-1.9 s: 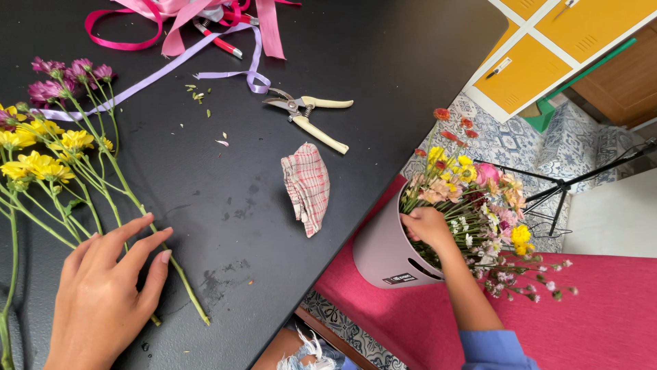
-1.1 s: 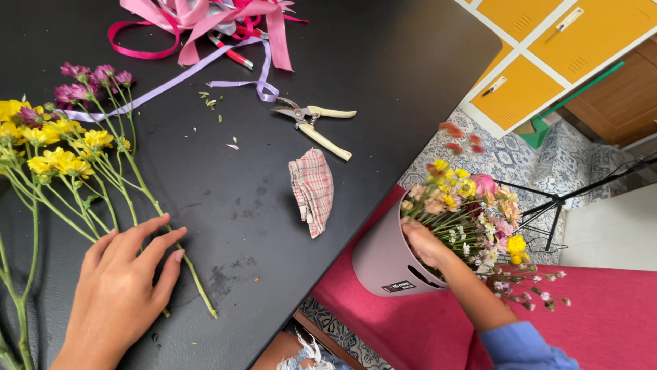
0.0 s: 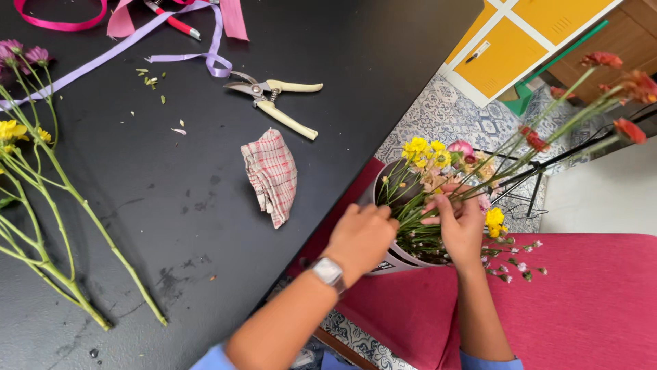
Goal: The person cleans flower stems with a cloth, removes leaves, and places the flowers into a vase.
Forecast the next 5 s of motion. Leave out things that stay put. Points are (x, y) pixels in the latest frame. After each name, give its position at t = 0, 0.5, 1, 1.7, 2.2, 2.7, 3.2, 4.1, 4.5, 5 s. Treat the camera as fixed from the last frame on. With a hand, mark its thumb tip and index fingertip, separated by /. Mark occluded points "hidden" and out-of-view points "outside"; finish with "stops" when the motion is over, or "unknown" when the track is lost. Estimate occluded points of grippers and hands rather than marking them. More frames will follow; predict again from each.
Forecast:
red and white plaid cloth: (271, 175) (271, 175) (271, 175) (271, 175) (271, 175) (271, 175) (271, 175) (200, 178) (205, 176) (195, 175)
rust-red chrysanthemum spray: (529, 154) (547, 163) (548, 166) (496, 151) (588, 199) (560, 196) (129, 100) (122, 115) (127, 110) (108, 98)
left hand: (384, 239)/(391, 230) (385, 247)/(395, 236) (394, 228)/(397, 210) (401, 196)/(392, 187) (381, 171)/(385, 166) (397, 213)/(404, 191) (153, 146)/(163, 139) (148, 140)/(141, 141) (161, 130)/(154, 129) (166, 139)/(153, 131)
right hand: (442, 196)/(445, 186) (470, 193)/(460, 188) (475, 193)/(467, 193) (443, 202)/(442, 208) (557, 203)/(548, 208) (555, 191)/(534, 195) (128, 107)/(142, 132) (196, 138)/(186, 124) (206, 137)/(173, 147) (175, 181)/(185, 145)

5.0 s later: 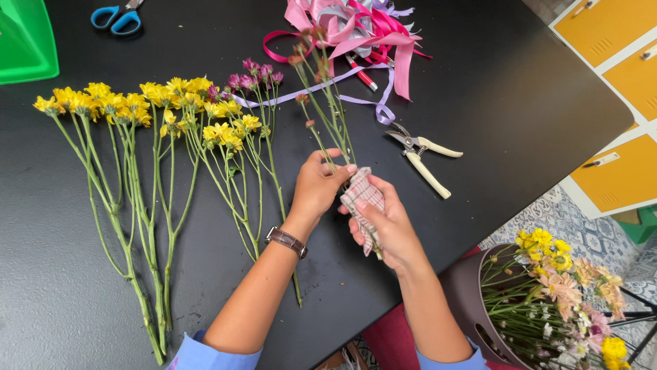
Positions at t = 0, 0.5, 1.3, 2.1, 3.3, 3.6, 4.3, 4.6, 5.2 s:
red and white plaid cloth: (362, 201) (358, 201) (364, 219) (350, 202) (404, 211) (421, 205) stops
rust-red chrysanthemum spray: (334, 128) (325, 125) (323, 133) (308, 130) (311, 141) (310, 133) (311, 139) stops
pink rose: hidden hidden hidden hidden hidden hidden (561, 285) (577, 270) (632, 323)
left hand: (354, 168)/(341, 158) (350, 169)/(348, 162) (343, 173)/(341, 170) (333, 176)/(325, 172) (332, 169)/(325, 167) (340, 170)/(311, 163) (442, 246)/(457, 234) (430, 246)/(443, 239) (422, 244)/(434, 236)
right hand: (360, 204)/(368, 178) (352, 208)/(361, 210) (360, 236)/(370, 222) (353, 221)/(357, 197) (395, 233)/(413, 205) (469, 247)/(483, 225) (542, 279)/(530, 292) (567, 284)/(555, 283) (550, 285)/(556, 282)

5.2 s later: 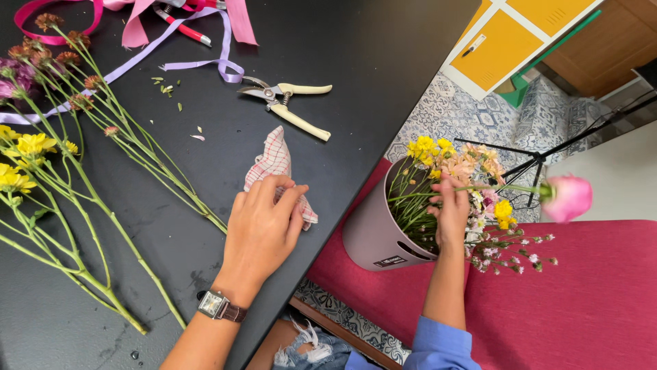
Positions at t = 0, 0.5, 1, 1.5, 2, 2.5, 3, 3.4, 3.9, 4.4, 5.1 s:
red and white plaid cloth: (274, 164) (274, 164) (274, 164) (274, 164) (274, 164) (274, 164) (274, 164) (274, 164) (274, 164) (274, 164) (250, 204)
pink rose: (503, 188) (421, 141) (413, 144) (441, 156) (409, 190) (481, 145) (491, 146) (482, 142) (188, 88) (205, 135) (198, 118)
left hand: (295, 204)/(303, 191) (292, 207)/(298, 196) (292, 208)/(299, 197) (292, 209)/(299, 198) (293, 208)/(299, 197) (292, 208)/(299, 197) (290, 206)/(299, 193) (290, 203)/(299, 186) (216, 157)/(224, 139) (216, 144)/(223, 139) (218, 139)/(227, 134)
right hand: (439, 183)/(444, 178) (395, 203)/(398, 208) (398, 192)/(406, 187) (416, 186)/(418, 188) (394, 219)/(388, 215) (464, 157)/(458, 155) (478, 152)/(470, 149) (469, 153)/(462, 151) (194, 93)/(187, 84) (213, 122)/(210, 110) (241, 194)/(242, 160)

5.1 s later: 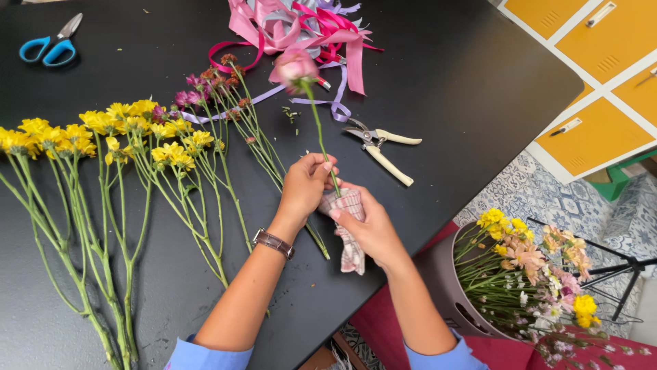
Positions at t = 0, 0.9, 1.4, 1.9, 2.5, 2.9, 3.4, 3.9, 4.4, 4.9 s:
red and white plaid cloth: (348, 221) (349, 242) (353, 248) (345, 216) (382, 233) (393, 190) (398, 206) stops
pink rose: (321, 144) (309, 155) (308, 157) (301, 153) (299, 158) (307, 152) (314, 160) stops
peach chrysanthemum spray: hidden hidden hidden hidden hidden hidden (524, 257) (515, 262) (535, 253) (557, 235)
left hand: (329, 163)/(336, 161) (321, 171)/(319, 168) (327, 178)/(317, 199) (321, 171)/(327, 186) (310, 165)/(316, 176) (331, 179)/(306, 158) (407, 245)/(412, 245) (407, 267)/(405, 269) (408, 267)/(407, 270) (409, 265)/(409, 265)
right hand: (337, 212)/(343, 184) (346, 239)/(358, 223) (354, 249)/(362, 237) (336, 213)/(345, 185) (376, 245)/(380, 216) (384, 203)/(410, 173) (501, 295)/(496, 297) (488, 267)/(492, 271) (514, 263)/(510, 265) (594, 251)/(576, 248)

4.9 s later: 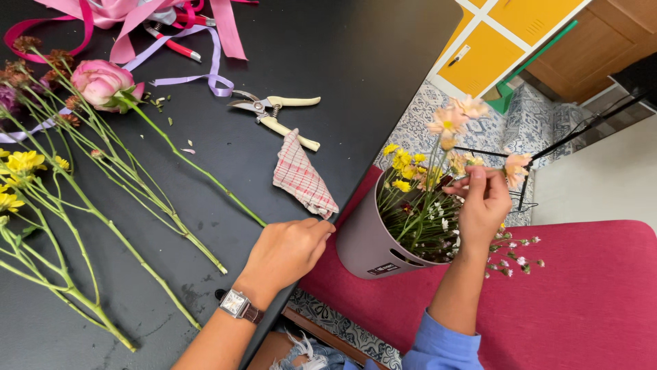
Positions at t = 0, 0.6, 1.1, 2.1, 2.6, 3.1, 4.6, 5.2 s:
red and white plaid cloth: (300, 178) (300, 178) (300, 178) (300, 178) (300, 178) (300, 178) (252, 161) (256, 166)
peach chrysanthemum spray: (452, 164) (422, 165) (372, 187) (425, 160) (495, 130) (482, 84) (178, 112) (195, 108)
left hand: (324, 236)/(325, 235) (408, 229)/(391, 199) (392, 207)/(391, 215) (413, 236)/(408, 203) (383, 236)/(393, 222) (392, 222)/(397, 197) (232, 146)/(215, 135) (231, 140)/(212, 131)
right hand: (482, 171)/(468, 172) (470, 175)/(454, 174) (418, 225)/(411, 236) (474, 207)/(460, 218) (542, 193)/(520, 206) (494, 167)/(474, 160) (253, 180)/(265, 156) (254, 181)/(271, 175)

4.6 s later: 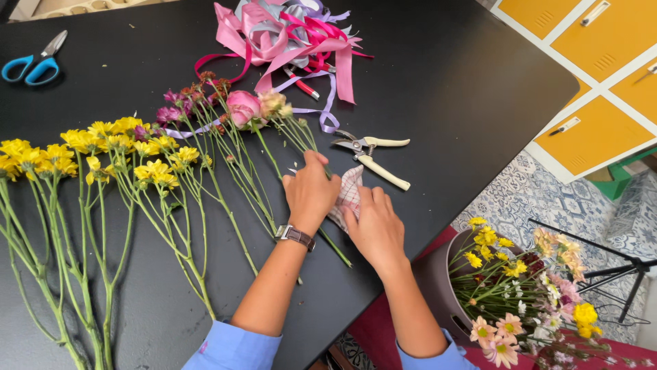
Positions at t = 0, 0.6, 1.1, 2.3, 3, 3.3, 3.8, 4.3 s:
red and white plaid cloth: (348, 195) (351, 201) (351, 210) (375, 221) (349, 223) (379, 256) (342, 213) (441, 235)
peach chrysanthemum spray: (303, 144) (320, 142) (321, 144) (308, 146) (311, 146) stops
left hand: (334, 179)/(323, 166) (336, 174)/(323, 163) (334, 173)/(324, 164) (322, 174)/(310, 165) (323, 175)/(309, 164) (316, 172)/(306, 163) (318, 174)/(305, 164) (315, 173)/(312, 164)
right hand: (345, 213)/(359, 194) (346, 214)/(360, 211) (342, 219)/(361, 210) (368, 224)/(381, 211) (344, 233)/(359, 225) (373, 252)/(387, 259) (339, 226)/(352, 211) (434, 236)/(439, 226)

